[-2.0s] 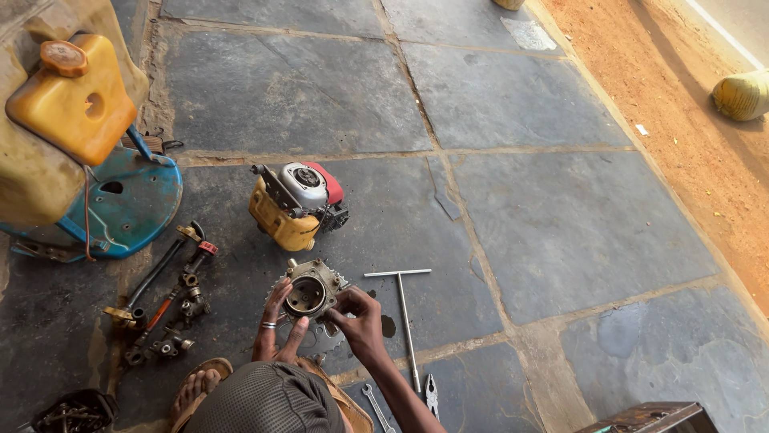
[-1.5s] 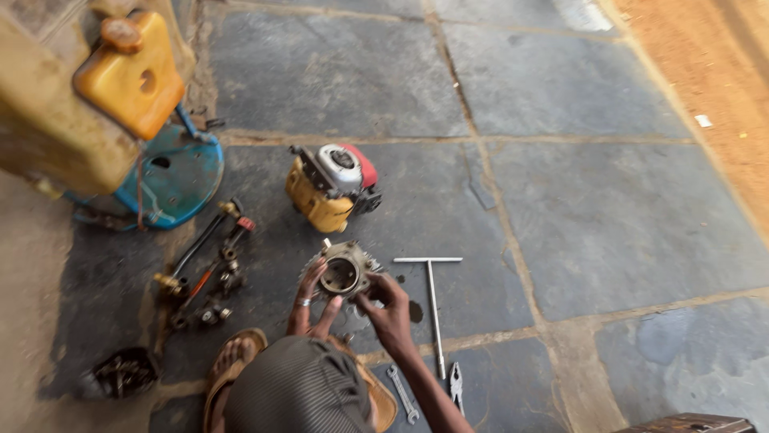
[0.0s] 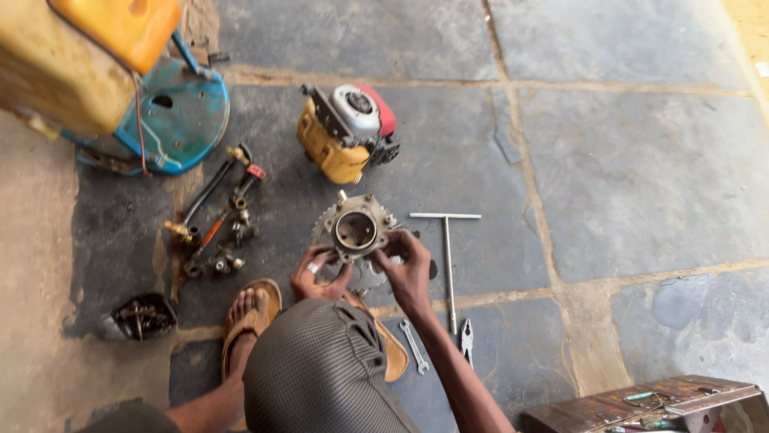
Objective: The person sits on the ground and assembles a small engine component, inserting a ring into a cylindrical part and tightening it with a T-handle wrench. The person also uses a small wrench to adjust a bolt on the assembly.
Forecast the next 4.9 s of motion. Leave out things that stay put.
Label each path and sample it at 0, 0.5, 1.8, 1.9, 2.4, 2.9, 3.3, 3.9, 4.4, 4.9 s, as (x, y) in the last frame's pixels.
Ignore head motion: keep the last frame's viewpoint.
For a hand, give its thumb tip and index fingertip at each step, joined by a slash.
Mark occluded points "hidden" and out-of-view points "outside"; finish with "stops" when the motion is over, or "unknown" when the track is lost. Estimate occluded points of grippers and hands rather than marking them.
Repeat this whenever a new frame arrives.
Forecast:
left hand: (358, 257)/(346, 241) (359, 247)/(346, 242) (367, 244)/(341, 227) (367, 244)/(341, 226) (366, 256)/(327, 226) (375, 248)/(348, 190) (361, 255)/(364, 194) (336, 248)/(373, 199) (332, 248)/(373, 199) (303, 236)/(342, 190)
right hand: (374, 251)/(382, 239) (371, 245)/(378, 237) (367, 244)/(378, 244) (367, 243)/(379, 244) (373, 246)/(377, 241) (373, 245)/(375, 237) (368, 246)/(377, 240) (376, 262)/(379, 264) (388, 243)/(383, 227) (377, 232)/(389, 227)

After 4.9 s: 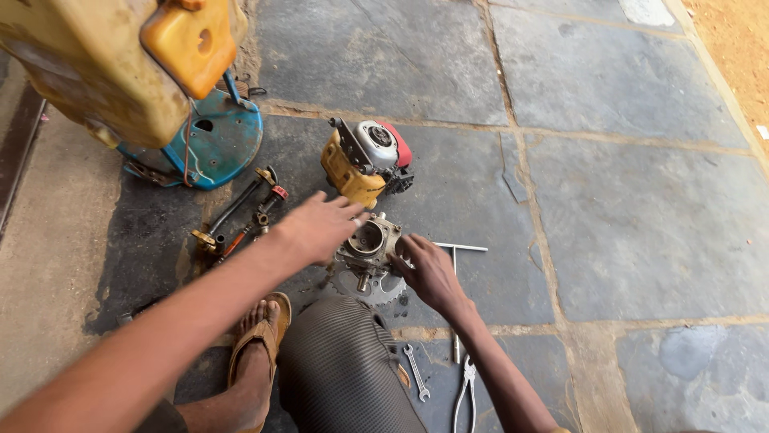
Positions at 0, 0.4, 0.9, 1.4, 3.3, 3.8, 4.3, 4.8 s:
left hand: (321, 255)/(361, 215) (240, 262)/(299, 224) (242, 286)/(260, 268) (244, 277)/(252, 265) unknown

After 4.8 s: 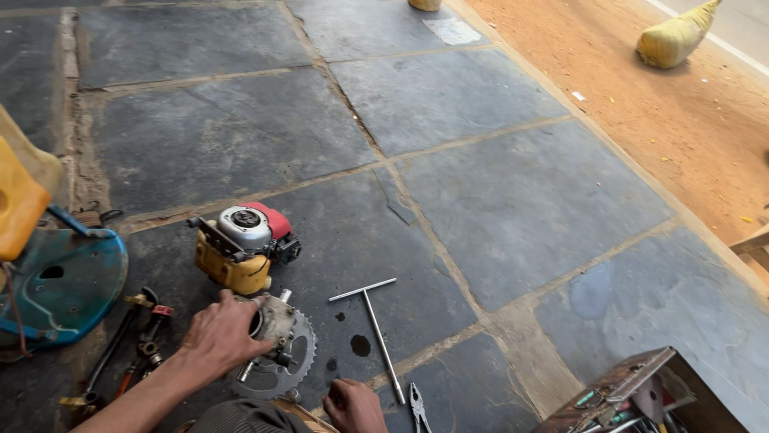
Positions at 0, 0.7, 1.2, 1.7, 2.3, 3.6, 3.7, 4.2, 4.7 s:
grey metal cylindrical pump housing: (272, 324) (271, 345) (278, 344) (275, 342) (279, 342) stops
left hand: (264, 349)/(256, 301) (244, 368)/(271, 311) (249, 365)/(265, 301) (247, 359)/(265, 299) (246, 358)/(266, 300) (251, 356)/(270, 298) stops
right hand: (325, 400)/(338, 403) (309, 371)/(309, 351) (296, 359)/(304, 354) (292, 333)/(295, 317) (292, 328)/(299, 317) (295, 319)/(311, 320) (296, 322)/(310, 320) (297, 325)/(299, 309) (298, 322)/(314, 326)

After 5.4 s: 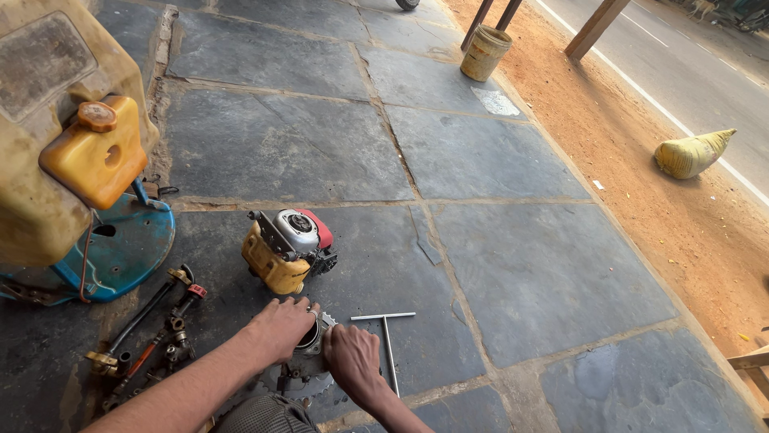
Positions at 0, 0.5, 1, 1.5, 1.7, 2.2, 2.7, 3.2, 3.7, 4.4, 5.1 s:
right hand: (329, 328)/(340, 350) (333, 338)/(339, 343) (329, 325)/(336, 348) (315, 332)/(303, 314) (313, 330)/(301, 317) (313, 326)/(304, 316) (314, 328)/(308, 323) (316, 326)/(312, 323) stops

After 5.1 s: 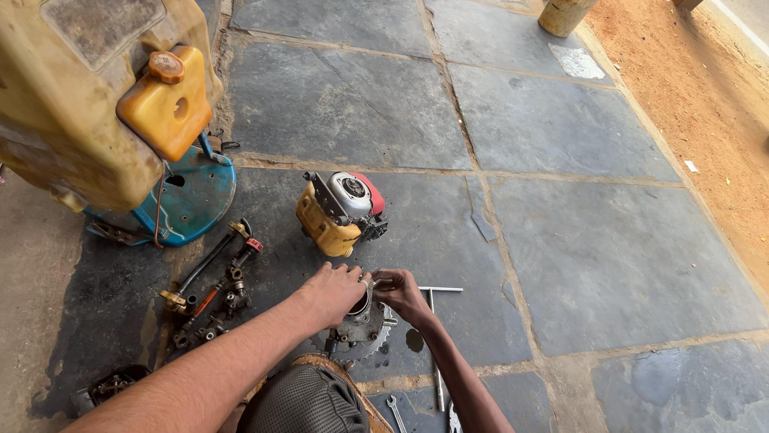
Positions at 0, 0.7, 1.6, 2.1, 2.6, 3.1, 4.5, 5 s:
left hand: (335, 311)/(367, 271) (334, 312)/(368, 270) (334, 311)/(368, 269) (334, 312)/(369, 267) (334, 311)/(368, 268) (333, 313)/(368, 269) (345, 327)/(370, 277) (346, 334)/(355, 277)
right hand: (364, 290)/(366, 287) (364, 288)/(361, 284) (362, 288)/(362, 284) (365, 288)/(363, 281) (367, 291)/(365, 286) (369, 292)/(366, 288) (374, 298)/(376, 283) (450, 366)/(448, 357)

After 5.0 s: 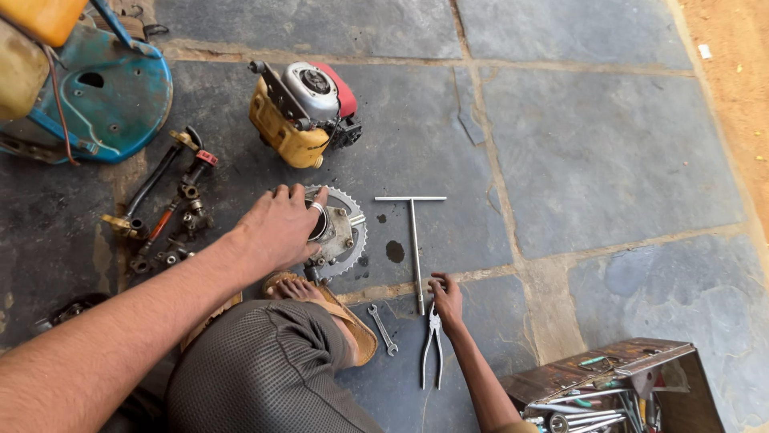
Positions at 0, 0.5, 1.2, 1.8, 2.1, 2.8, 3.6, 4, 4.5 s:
steel T-handle socket wrench: (416, 249) (410, 232) (523, 330) (475, 276) (460, 257) (432, 223) (439, 239) (448, 254) (423, 212)
left hand: (315, 250)/(320, 187) (314, 254)/(320, 187) (318, 252)/(326, 186) (316, 245)/(334, 185) stops
right hand: (429, 272)/(428, 264) (418, 258)/(422, 259) (575, 300)/(538, 304) (641, 288)/(527, 296) (590, 251)/(499, 274) (492, 221)/(452, 193) (446, 207)/(471, 168) (454, 239)/(448, 233) (430, 188)/(475, 172)

